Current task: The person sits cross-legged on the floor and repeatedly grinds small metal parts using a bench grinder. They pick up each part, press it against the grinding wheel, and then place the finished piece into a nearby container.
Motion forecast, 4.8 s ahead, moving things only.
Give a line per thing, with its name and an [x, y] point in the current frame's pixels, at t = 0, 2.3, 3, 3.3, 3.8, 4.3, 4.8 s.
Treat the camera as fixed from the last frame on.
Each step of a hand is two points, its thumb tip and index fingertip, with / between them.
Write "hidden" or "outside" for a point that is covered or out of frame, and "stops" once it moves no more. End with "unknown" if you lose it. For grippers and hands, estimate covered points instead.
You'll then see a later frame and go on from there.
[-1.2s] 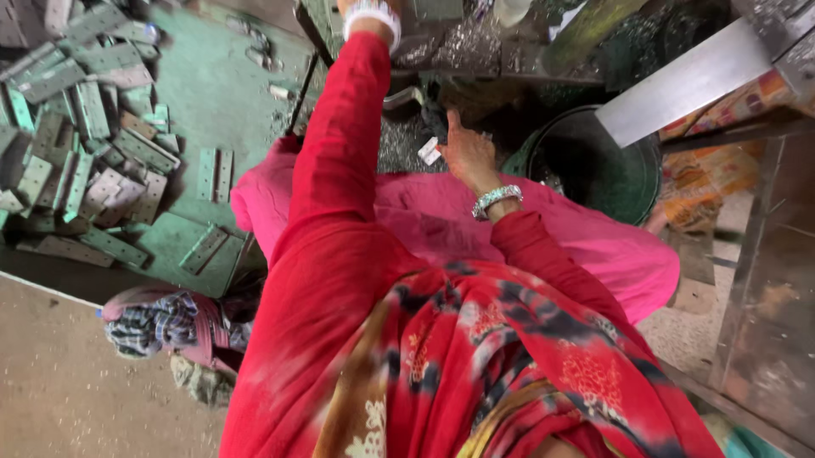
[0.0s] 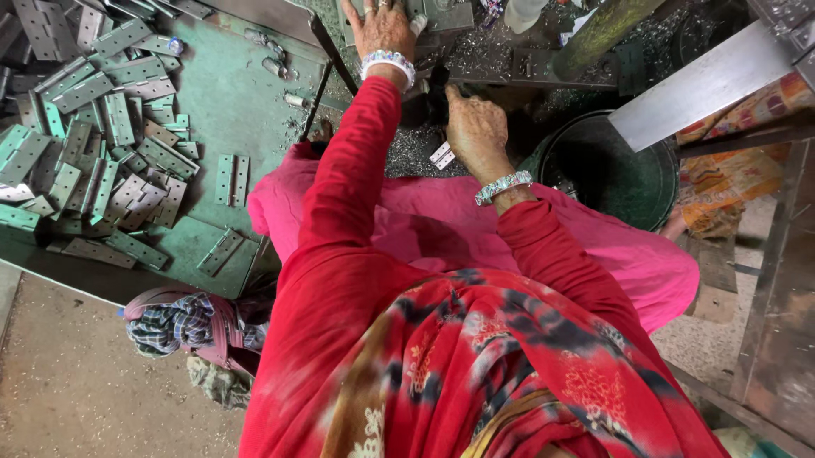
cloth-wrapped machine lever: [437, 84] [417, 99] [423, 99] [429, 106] [438, 96] [440, 113] [440, 125]
steel hinge: [410, 10] [221, 187] [245, 164] hidden hidden hidden hidden
steel hinge: hidden hidden hidden [261, 115] [396, 20] [404, 30] [398, 23]
left hand: [425, 23]/outside [235, 188]/[198, 185] [251, 170]/[197, 167] [275, 114]/[265, 103] [421, 33]/[399, 17] [404, 41]/[401, 31] [409, 34]/[399, 16]
right hand: [458, 122]/[453, 91] [436, 129]/[446, 100] [437, 129]/[446, 101] [442, 136]/[454, 111] [455, 129]/[454, 96] [440, 159]/[459, 119] [443, 164]/[462, 125]

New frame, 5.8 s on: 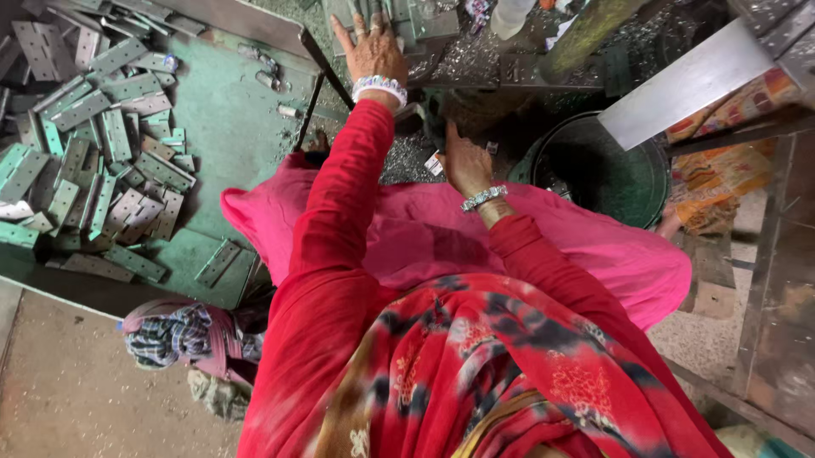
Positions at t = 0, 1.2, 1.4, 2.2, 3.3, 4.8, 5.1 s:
cloth-wrapped machine lever: [432, 116] [437, 134] [436, 139] [424, 100] [436, 111] [432, 131] [426, 133]
steel hinge: [392, 15] [396, 27] [396, 29] [388, 52] [402, 33] hidden hidden
right hand: [437, 163]/[451, 125] [441, 168]/[459, 138] [445, 172]/[463, 140] [445, 115]/[445, 102] [448, 149]/[456, 125] [438, 172]/[454, 138] [434, 171]/[453, 138]

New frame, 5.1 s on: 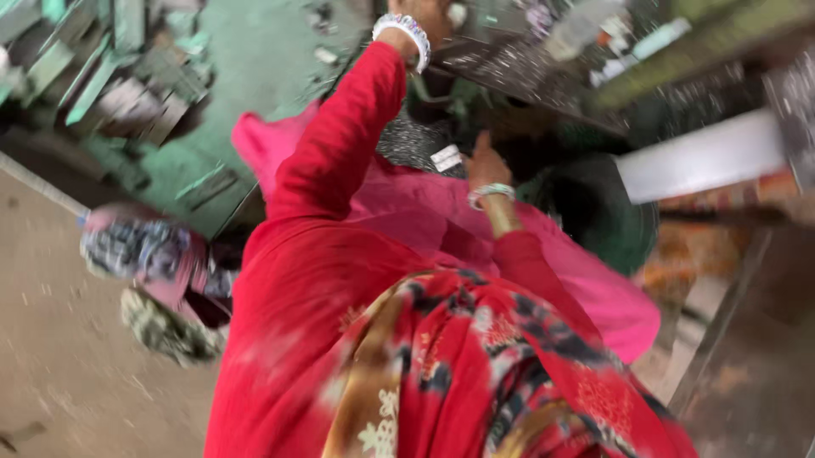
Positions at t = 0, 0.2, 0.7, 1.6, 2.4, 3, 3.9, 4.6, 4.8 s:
cloth-wrapped machine lever: [463, 117] [484, 101] [478, 88] [498, 87] [489, 112] [512, 103] [494, 123] [494, 109] [498, 113]
steel hinge: hidden hidden hidden [312, 40] [491, 85] [491, 25] [496, 12] stops
left hand: [444, 20]/[442, 3] [310, 88]/[312, 84] [217, 147]/[218, 149] [331, 38]/[321, 14] [504, 76]/[498, 59] [491, 41]/[479, 5] [487, 33]/[489, 2] [496, 33]/outside [495, 33]/outside
right hand: [460, 156]/[488, 130] [492, 123]/[512, 97] [492, 89]/[510, 68] [490, 108]/[514, 76] [513, 101]/[518, 83] [505, 120]/[535, 92] [496, 159]/[516, 139] [485, 151]/[509, 133] [487, 152]/[513, 137]

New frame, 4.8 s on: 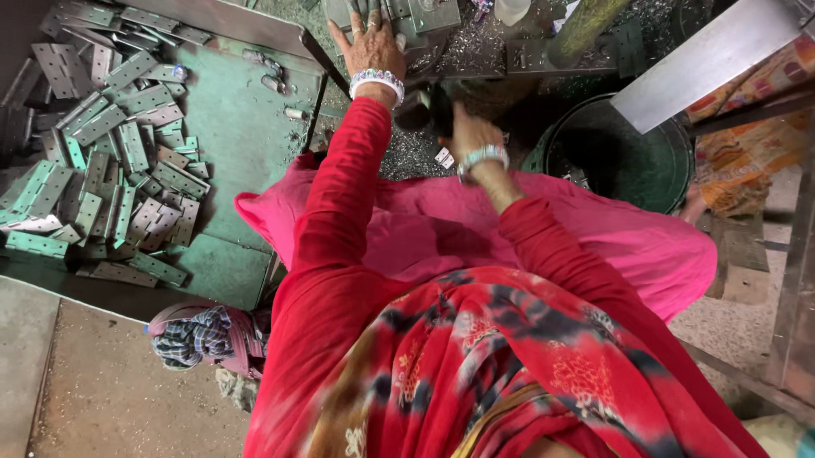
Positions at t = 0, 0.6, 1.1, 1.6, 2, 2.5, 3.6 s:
cloth-wrapped machine lever: [437, 103] [434, 124] [441, 127] [429, 90] [422, 99] [429, 93] [437, 133]
steel hinge: [392, 13] [380, 4] outside [380, 33] [392, 3] [391, 13] [385, 21]
left hand: [397, 35]/[378, 6] [388, 26]/outside [393, 12]/outside [384, 57]/[383, 41] [394, 32]/[391, 13] [407, 36]/[383, 14] [393, 32]/[382, 12]
right hand: [442, 143]/[462, 118] [444, 163]/[459, 130] [445, 161]/[464, 125] [434, 119]/[447, 103] [439, 114]/[444, 106] [442, 122]/[449, 99] [443, 166]/[462, 135]

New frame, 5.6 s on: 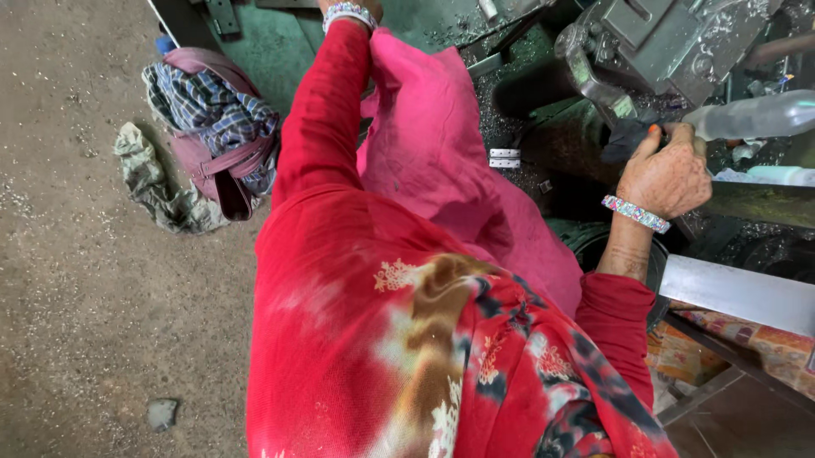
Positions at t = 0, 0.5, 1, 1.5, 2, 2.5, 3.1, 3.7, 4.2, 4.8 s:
cloth-wrapped machine lever: [624, 125] [624, 126] [625, 124] [631, 120] [641, 119] [597, 133] [576, 151] [577, 153] [574, 150] [609, 133]
steel hinge: hidden hidden hidden outside [668, 22] [670, 21] [661, 29] [655, 24] [661, 9] [665, 18]
right hand: [655, 132]/[671, 130] [648, 134]/[665, 132] [643, 134]/[663, 130] [637, 132]/[662, 134] [629, 136]/[666, 127] [575, 176]/[612, 153] [551, 187]/[591, 172] [550, 189]/[584, 178] [550, 189]/[582, 181] [586, 167]/[618, 159]

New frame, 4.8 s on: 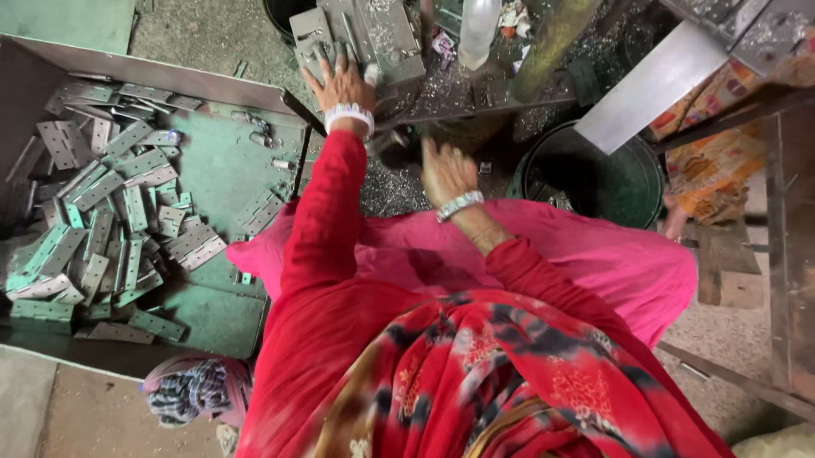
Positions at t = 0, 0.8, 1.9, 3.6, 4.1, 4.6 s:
cloth-wrapped machine lever: [407, 141] [401, 132] [422, 163] [410, 170] [417, 126] [412, 119]
steel hinge: [359, 61] [369, 72] [367, 73] hidden [253, 181] hidden
left hand: [369, 74]/[352, 55] [380, 81]/[363, 63] [368, 94]/[369, 97] unknown
right hand: [422, 170]/[432, 145] [412, 144]/[424, 121] [432, 195]/[444, 165] [425, 208]/[436, 171] [429, 141]/[444, 117] [420, 127]/[439, 108]

